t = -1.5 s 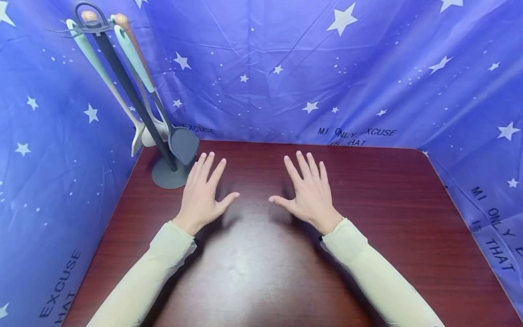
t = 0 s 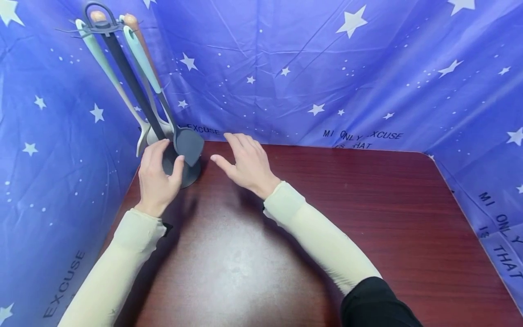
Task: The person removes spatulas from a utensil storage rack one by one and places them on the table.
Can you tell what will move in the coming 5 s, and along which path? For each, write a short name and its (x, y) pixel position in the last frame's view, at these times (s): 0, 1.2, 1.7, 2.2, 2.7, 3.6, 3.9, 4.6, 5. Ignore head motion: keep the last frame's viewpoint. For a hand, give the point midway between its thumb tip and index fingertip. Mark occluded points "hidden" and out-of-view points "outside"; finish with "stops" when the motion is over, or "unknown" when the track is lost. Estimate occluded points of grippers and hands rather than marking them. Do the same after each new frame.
dark gray utensil rack: (145, 104) (145, 104) (143, 101) (143, 101) (143, 102) (145, 103) (147, 104) (159, 106) (167, 109)
gray spatula with mint handle: (164, 102) (164, 102) (164, 102) (163, 102) (162, 102) (165, 103) (168, 104) (179, 106) (185, 108)
white spatula with wooden handle: (160, 87) (160, 87) (160, 87) (160, 87) (160, 87) (163, 89) (167, 90) (178, 93) (185, 95)
left hand: (180, 148) (164, 132) (166, 132) (165, 132) (166, 132) (167, 133) (170, 134) (180, 136) (184, 137)
right hand: (225, 146) (186, 125) (178, 119) (177, 121) (176, 122) (179, 123) (182, 124) (192, 126) (196, 128)

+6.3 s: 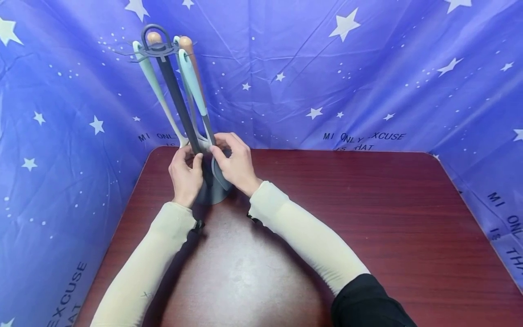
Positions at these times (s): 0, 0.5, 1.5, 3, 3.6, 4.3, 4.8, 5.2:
dark gray utensil rack: (186, 123) (194, 123) (206, 124) (221, 124) (226, 124) (230, 125) stops
gray spatula with mint handle: (207, 123) (215, 124) (227, 125) (242, 127) (247, 128) (252, 130) stops
white spatula with wooden handle: (205, 108) (214, 109) (225, 111) (241, 112) (248, 113) (254, 114) stops
left hand: (204, 150) (210, 151) (221, 152) (233, 153) (238, 153) (242, 154) stops
right hand: (218, 142) (226, 142) (237, 144) (252, 147) (257, 149) stops

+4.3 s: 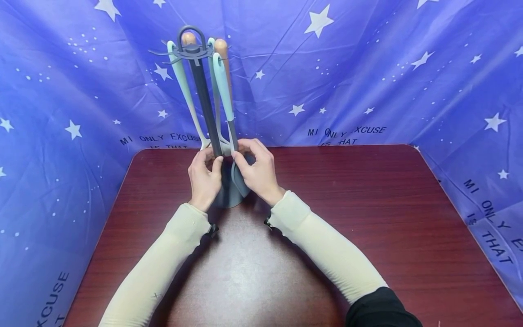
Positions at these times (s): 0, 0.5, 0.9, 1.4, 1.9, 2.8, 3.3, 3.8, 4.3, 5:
gray spatula with mint handle: (232, 128) (233, 128) (232, 129) (231, 127) (232, 126) (232, 127) (234, 125) (243, 124) (266, 130) (320, 130)
right hand: (242, 148) (243, 148) (241, 148) (239, 146) (239, 144) (238, 144) (240, 143) (247, 142) (269, 147) (319, 147)

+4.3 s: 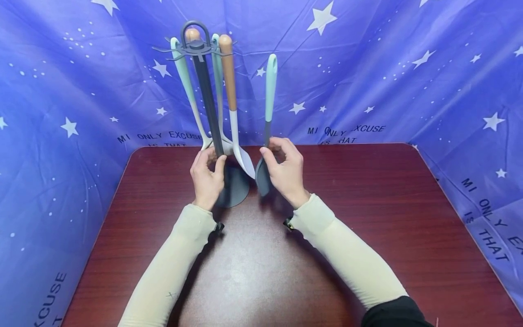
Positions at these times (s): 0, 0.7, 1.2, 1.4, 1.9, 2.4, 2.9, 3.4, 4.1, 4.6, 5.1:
gray spatula with mint handle: (267, 129) (321, 129) (346, 134) (351, 137) (370, 139) (393, 144) (409, 149) (419, 153) (423, 155) stops
right hand: (270, 146) (321, 145) (346, 149) (351, 151) (370, 153) (393, 158) (409, 164) (418, 167) (426, 170) (431, 169) (430, 172)

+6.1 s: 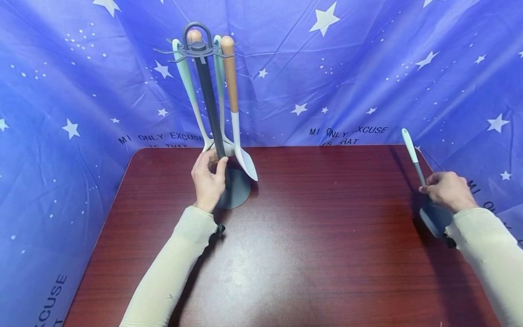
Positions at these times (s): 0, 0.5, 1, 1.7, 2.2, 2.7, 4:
gray spatula with mint handle: (420, 174) (416, 180) (411, 183) (406, 185) (405, 185) (407, 186) (409, 188)
right hand: (431, 188) (427, 191) (423, 193) (419, 195) (420, 196) (423, 196) (377, 174)

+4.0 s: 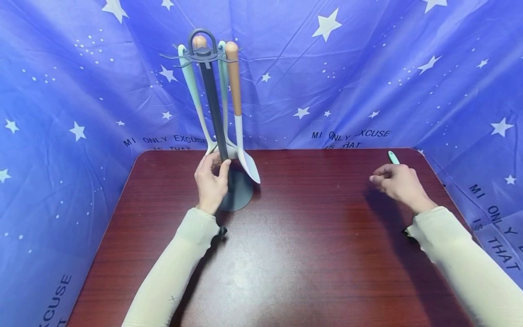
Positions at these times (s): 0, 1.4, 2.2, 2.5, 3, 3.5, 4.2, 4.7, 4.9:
right hand: (380, 177) (306, 161) (284, 156) (276, 153) (264, 149) (250, 141) (241, 140) (242, 141) (242, 144)

